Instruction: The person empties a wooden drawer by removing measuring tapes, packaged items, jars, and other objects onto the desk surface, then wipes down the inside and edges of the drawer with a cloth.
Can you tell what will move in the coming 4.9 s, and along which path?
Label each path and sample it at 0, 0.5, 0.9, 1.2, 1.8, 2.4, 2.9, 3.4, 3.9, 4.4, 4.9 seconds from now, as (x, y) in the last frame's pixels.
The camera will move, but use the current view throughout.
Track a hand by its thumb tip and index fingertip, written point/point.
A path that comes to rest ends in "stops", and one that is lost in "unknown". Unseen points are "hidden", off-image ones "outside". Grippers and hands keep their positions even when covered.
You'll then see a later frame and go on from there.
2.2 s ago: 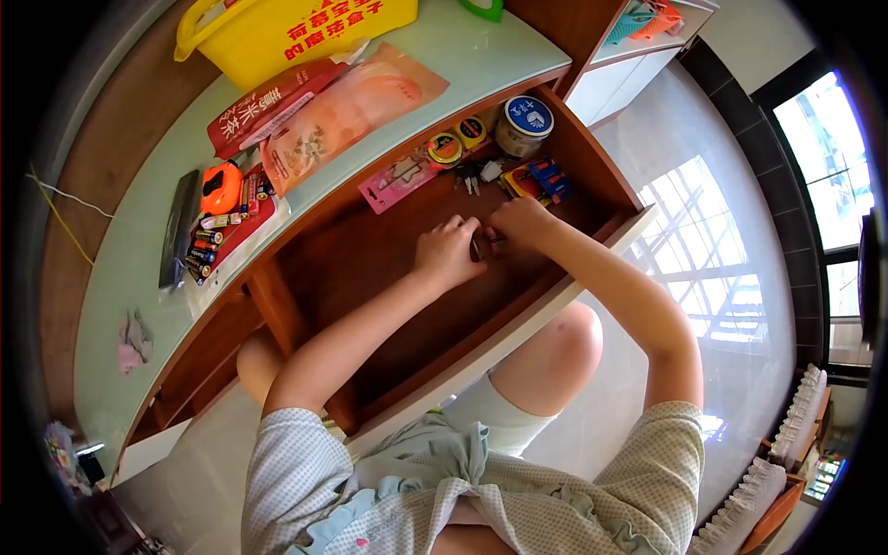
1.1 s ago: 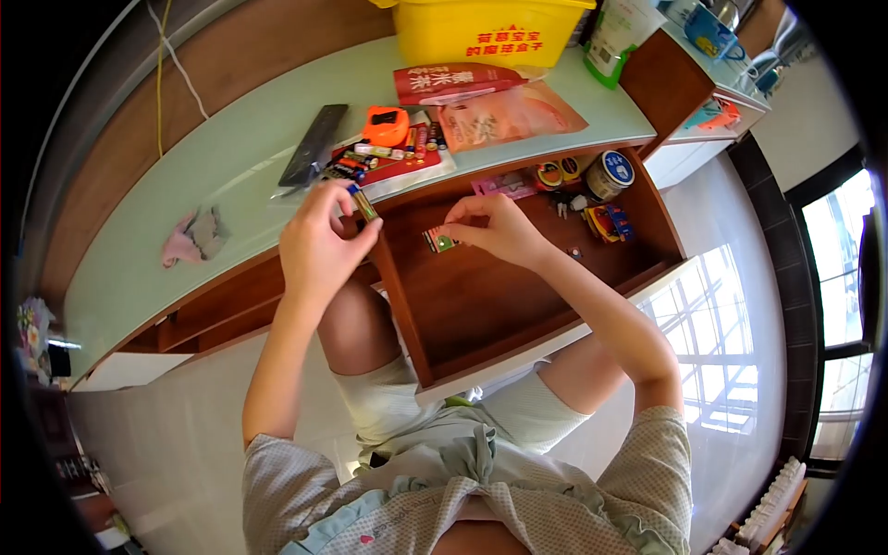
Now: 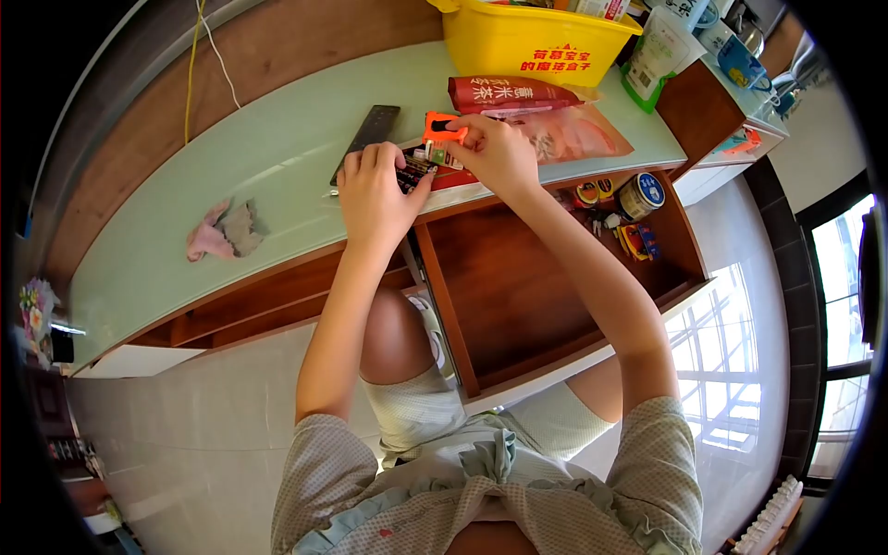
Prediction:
small blue and pink battery: (617, 263) (617, 263) (617, 263) (617, 263) (617, 263) (617, 263) (602, 252) (596, 253) (594, 248) (518, 225) (395, 185)
small yellow and blue battery: hidden hidden hidden hidden hidden (598, 246) (598, 250) (598, 246) (607, 229) (546, 195) (419, 183)
left hand: (421, 171)/(399, 166) (545, 241)/(541, 237) (580, 278)/(580, 273) (587, 284)/(598, 270) (587, 281)/(603, 266) (587, 263)/(586, 244) (586, 262)/(583, 251) (586, 263)/(585, 253) (583, 248)/(582, 247) (506, 230)/(505, 224) (378, 188)/(376, 185)
right hand: (450, 144)/(458, 136) (558, 234)/(554, 227) (618, 276)/(612, 271) (622, 262)/(621, 251) (610, 261)/(612, 236) (600, 254)/(601, 236) (602, 258)/(602, 244) (607, 249)/(604, 239) (623, 231)/(617, 224) (568, 198)/(562, 188) (436, 189)/(432, 174)

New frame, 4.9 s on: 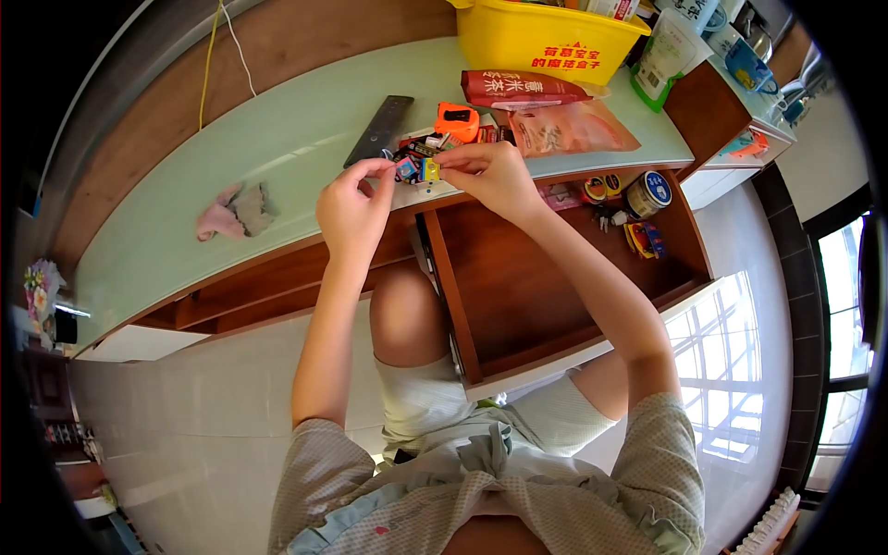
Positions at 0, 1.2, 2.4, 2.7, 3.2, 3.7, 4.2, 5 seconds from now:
yellow and red tape measure with strap: (595, 189) (595, 189) (594, 188) (591, 191) (581, 196) (562, 232) (485, 247) (346, 227)
left hand: (391, 169)/(388, 167) (545, 249)/(552, 229) (583, 193)/(574, 182) (584, 185)/(575, 176) (580, 195)/(568, 187) (544, 221)/(560, 226) (481, 244)/(502, 244) (321, 238)/(338, 222)
right hand: (447, 174)/(443, 160) (549, 235)/(543, 225) (588, 206)/(607, 175) (584, 206)/(606, 185) (592, 218)/(597, 198) (604, 224)/(603, 213) (498, 278)/(509, 206) (347, 259)/(353, 200)

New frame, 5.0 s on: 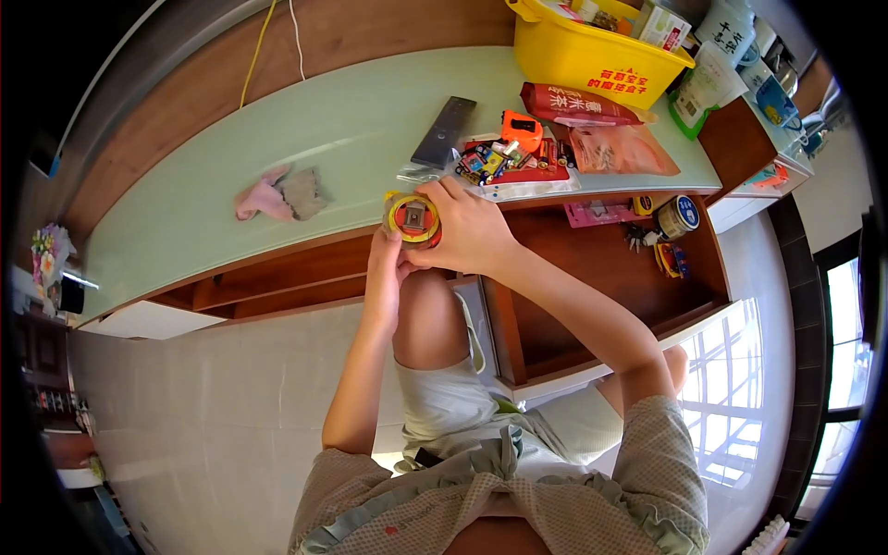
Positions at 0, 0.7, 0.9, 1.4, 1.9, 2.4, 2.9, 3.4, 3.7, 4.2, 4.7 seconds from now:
yellow and red tape measure with strap: (413, 221) (391, 178) stops
black remote in plastic wrap: (444, 133) (439, 116) stops
bunch of black-headed keys: (634, 236) (634, 236) (634, 236) (634, 236) (634, 236) (634, 236) (634, 234) (626, 241) (622, 233) (613, 234) (505, 199)
left hand: (389, 228)/(401, 214) (395, 196)/(364, 186) (395, 193)/(364, 184) (420, 217)/(414, 190) (578, 254)/(585, 250) (622, 257)/(622, 253) (630, 242)/(628, 234) (632, 243)/(627, 231) (637, 245)/(630, 231) (623, 244)/(620, 234) (513, 223)/(501, 193)
right hand: (414, 252)/(426, 194) (406, 201)/(414, 161) (407, 200)/(410, 154) (440, 207)/(444, 143) (605, 264)/(600, 245) (644, 273)/(641, 261) (647, 238)/(644, 227) (637, 233)/(638, 232) (639, 226)/(633, 226) (634, 226)/(626, 226) (537, 184)/(528, 183)

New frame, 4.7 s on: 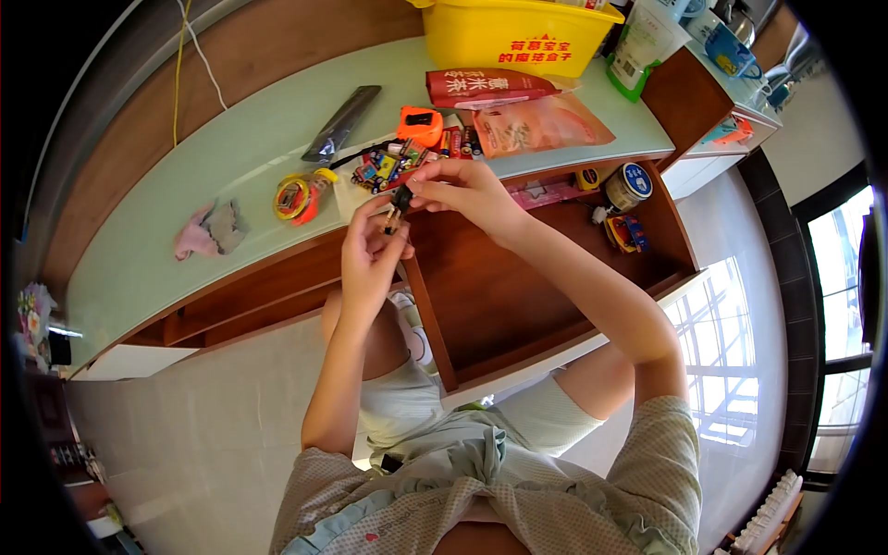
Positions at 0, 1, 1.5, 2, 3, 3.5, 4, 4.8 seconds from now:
bunch of black-headed keys: (398, 204) (346, 199) (345, 192) stops
left hand: (405, 229)/(391, 199) (330, 209)/(327, 199) (335, 219)/(331, 200) (398, 223)/(402, 209) (590, 246)/(586, 235) (595, 226)/(591, 208) (585, 212)/(592, 205) (586, 210)/(590, 205)
right hand: (417, 185)/(412, 185) (366, 202)/(369, 198) (373, 191)/(372, 185) (457, 207)/(450, 203) (619, 233)/(613, 225) (611, 223)/(602, 205) (613, 230)/(609, 217) (609, 235)/(607, 218)

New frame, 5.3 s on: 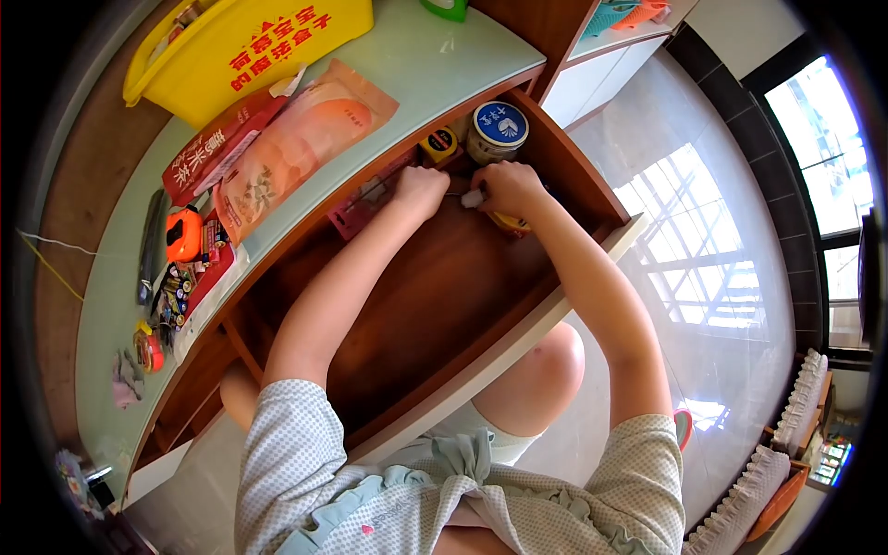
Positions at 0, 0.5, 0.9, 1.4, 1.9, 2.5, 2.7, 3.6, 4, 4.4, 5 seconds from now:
small white bottle: (472, 198) (457, 192) (387, 229) (218, 288) (161, 242) (176, 243) (166, 243) (163, 235) stops
thin blue metal tweezers: (452, 194) (430, 206) (351, 254) (150, 297) (158, 280) (166, 264) (164, 265) (155, 270) stops
left hand: (432, 192)/(432, 188) (406, 211)/(400, 209) (320, 277)/(310, 274) (134, 334)/(128, 334) (147, 287)/(143, 285) (152, 292)/(142, 285) (141, 301)/(134, 299) (327, 324)/(322, 326) (360, 300)/(355, 290) (353, 238)/(339, 214) (364, 239)/(343, 192)
right hand: (484, 210)/(478, 188) (465, 206)/(462, 186) (395, 252)/(384, 223) (215, 318)/(195, 299) (153, 272)/(147, 247) (164, 268)/(159, 245) (153, 271)/(146, 248) (367, 266)/(351, 264) (392, 273)/(381, 268) (396, 229)/(388, 211) (382, 219)/(358, 190)

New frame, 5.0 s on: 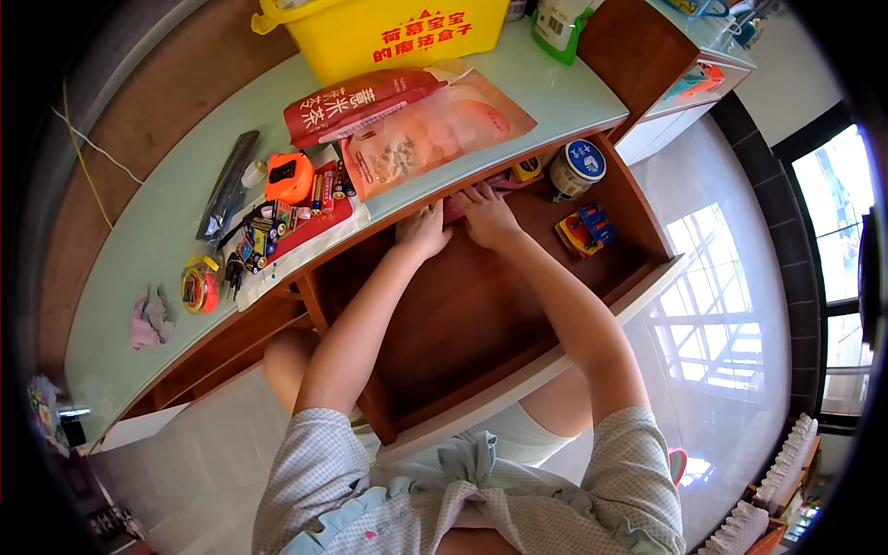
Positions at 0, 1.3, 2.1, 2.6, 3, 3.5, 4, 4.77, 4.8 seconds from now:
clear plastic ruler: (465, 198) (452, 229) (472, 203) (456, 171) stops
left hand: (448, 233)/(438, 186) (427, 261)/(423, 263) (396, 226)/(407, 229) (383, 210)/(412, 210) (380, 207)/(411, 200) (467, 247)/(467, 246) (436, 207)/(427, 203) (409, 198)/(411, 206) (409, 197)/(411, 206)
right hand: (470, 219)/(452, 188) (472, 216)/(470, 208) (552, 172)/(546, 148) (531, 156)/(536, 138) (524, 160)/(531, 138) (506, 192)/(502, 184) (473, 234)/(475, 200) stops

